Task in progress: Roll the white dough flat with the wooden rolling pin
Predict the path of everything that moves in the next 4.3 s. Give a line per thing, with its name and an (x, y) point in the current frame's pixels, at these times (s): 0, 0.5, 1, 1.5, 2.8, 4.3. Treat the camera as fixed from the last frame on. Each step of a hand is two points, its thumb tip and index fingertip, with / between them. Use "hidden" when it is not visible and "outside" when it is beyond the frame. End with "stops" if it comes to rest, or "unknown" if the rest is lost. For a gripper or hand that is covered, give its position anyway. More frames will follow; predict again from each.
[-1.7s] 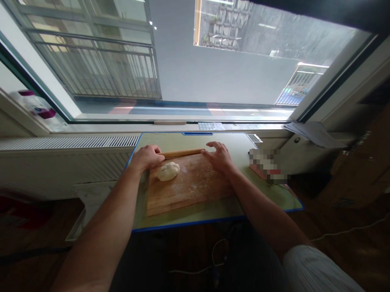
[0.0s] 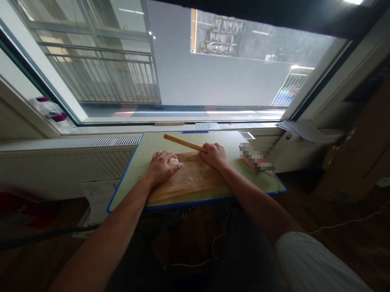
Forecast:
wooden rolling pin: (189, 144) (191, 143) (196, 145) (191, 150) (189, 165) (189, 173)
white dough: (171, 163) (173, 165) (179, 168) (180, 170) (179, 174) (179, 176)
left hand: (182, 163)/(178, 161) (179, 172)/(176, 161) (192, 172)/(181, 163) (188, 171)/(184, 164) (167, 157)/(168, 157) (168, 169)/(169, 169)
right hand: (201, 152)/(202, 150) (203, 152)/(205, 151) (208, 158)/(210, 156) (205, 163)/(206, 157) (206, 156)/(206, 162) (210, 169)/(208, 168)

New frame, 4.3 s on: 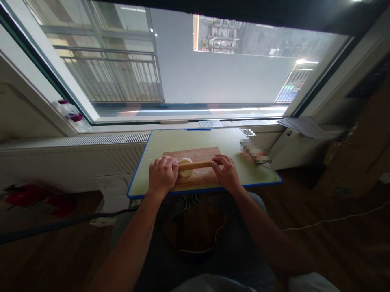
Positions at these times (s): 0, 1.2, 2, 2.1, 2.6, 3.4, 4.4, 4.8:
wooden rolling pin: (194, 165) (193, 160) (191, 156) (191, 156) (191, 156) (192, 160) (193, 164) (193, 165)
left hand: (176, 162)/(177, 162) (175, 153)/(177, 152) (175, 150)/(176, 150) (175, 150)/(176, 149) (175, 149)/(176, 148) (175, 152)/(175, 154) (176, 158)/(177, 160) (176, 160)/(177, 161)
right hand: (212, 162)/(211, 161) (208, 152)/(207, 154) (209, 150)/(207, 153) (209, 150)/(207, 153) (209, 148)/(208, 152) (210, 152)/(208, 153) (212, 159)/(211, 154) (213, 161)/(211, 156)

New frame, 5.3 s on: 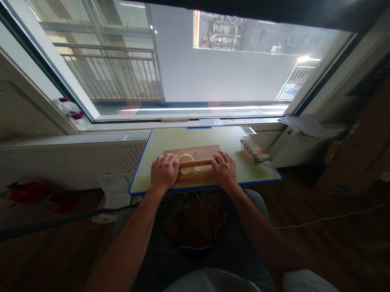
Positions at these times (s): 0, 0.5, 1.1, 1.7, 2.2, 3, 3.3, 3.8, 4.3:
wooden rolling pin: (194, 163) (194, 162) (193, 158) stops
left hand: (177, 160)/(178, 157) (177, 158)/(179, 158) (177, 150)/(178, 149) (177, 149)/(181, 149) (176, 151)/(176, 152) (175, 153)/(176, 153) (175, 150)/(176, 150) stops
right hand: (213, 160)/(212, 156) (212, 159)/(212, 154) (208, 150)/(208, 148) (205, 148)/(203, 149) (206, 151)/(207, 149) (202, 154)/(202, 152) (201, 150)/(199, 152) (200, 145)/(201, 148) (200, 148)/(202, 148)

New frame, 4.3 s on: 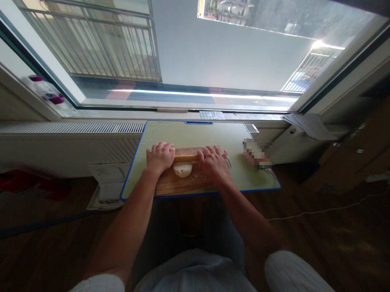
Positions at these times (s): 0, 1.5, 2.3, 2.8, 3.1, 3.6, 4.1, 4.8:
wooden rolling pin: (189, 158) (191, 164) (188, 158) (188, 154) (188, 157) (189, 161) (189, 165) (189, 168)
left hand: (172, 149)/(173, 146) (173, 159)/(177, 151) (175, 149)/(176, 144) (175, 145)/(176, 142) (175, 145)/(177, 142) (175, 150)/(177, 147) (175, 155)/(176, 153) (176, 162)/(177, 157)
right hand: (200, 152)/(201, 149) (200, 157)/(199, 155) (196, 148)/(197, 144) (195, 145)/(196, 141) (196, 148)/(197, 144) (197, 153)/(198, 153) (196, 157)/(199, 153) (198, 166)/(202, 157)

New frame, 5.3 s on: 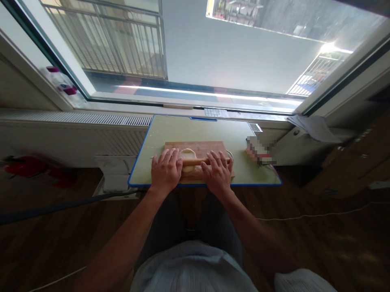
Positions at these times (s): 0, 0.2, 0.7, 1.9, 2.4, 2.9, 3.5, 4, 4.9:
wooden rolling pin: (193, 162) (193, 163) (193, 163) (193, 159) (192, 156) (192, 153) (191, 154) (192, 156) (193, 156)
left hand: (180, 159)/(180, 149) (181, 161)/(180, 150) (180, 161)/(180, 152) (180, 149)/(181, 143) (182, 142)/(180, 139) (179, 136)/(178, 137) (177, 137)/(178, 139) (178, 143)/(179, 143) (180, 147)/(179, 144)
right hand: (204, 162)/(206, 154) (204, 164)/(206, 156) (203, 158)/(205, 161) (201, 147)/(203, 143) (199, 142)/(202, 138) (198, 138)/(201, 136) (200, 139)/(202, 137) (201, 145)/(201, 144) (199, 148)/(204, 145)

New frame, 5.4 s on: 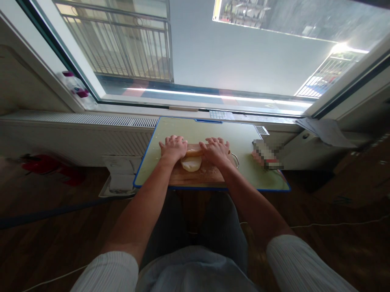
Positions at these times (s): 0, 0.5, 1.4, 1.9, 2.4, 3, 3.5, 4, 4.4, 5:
wooden rolling pin: (197, 152) (195, 149) (197, 154) (198, 158) (199, 162) (198, 160) (197, 157) (196, 153) (196, 152) (197, 157)
left hand: (185, 141)/(184, 141) (183, 133)/(182, 136) (185, 143)/(184, 142) (185, 147)/(184, 147) (186, 155)/(186, 150) (186, 153)/(186, 147) (185, 147)/(185, 144) (185, 143)/(186, 140) (185, 142)/(185, 139) (185, 147)/(185, 144)
right hand: (202, 143)/(202, 142) (199, 137)/(204, 136) (204, 146)/(206, 148) (204, 152)/(207, 147) (207, 160)/(209, 153) (206, 151)/(205, 148) (205, 147)/(205, 145) (204, 143)/(204, 139) (203, 142)/(203, 139) (205, 148)/(205, 148)

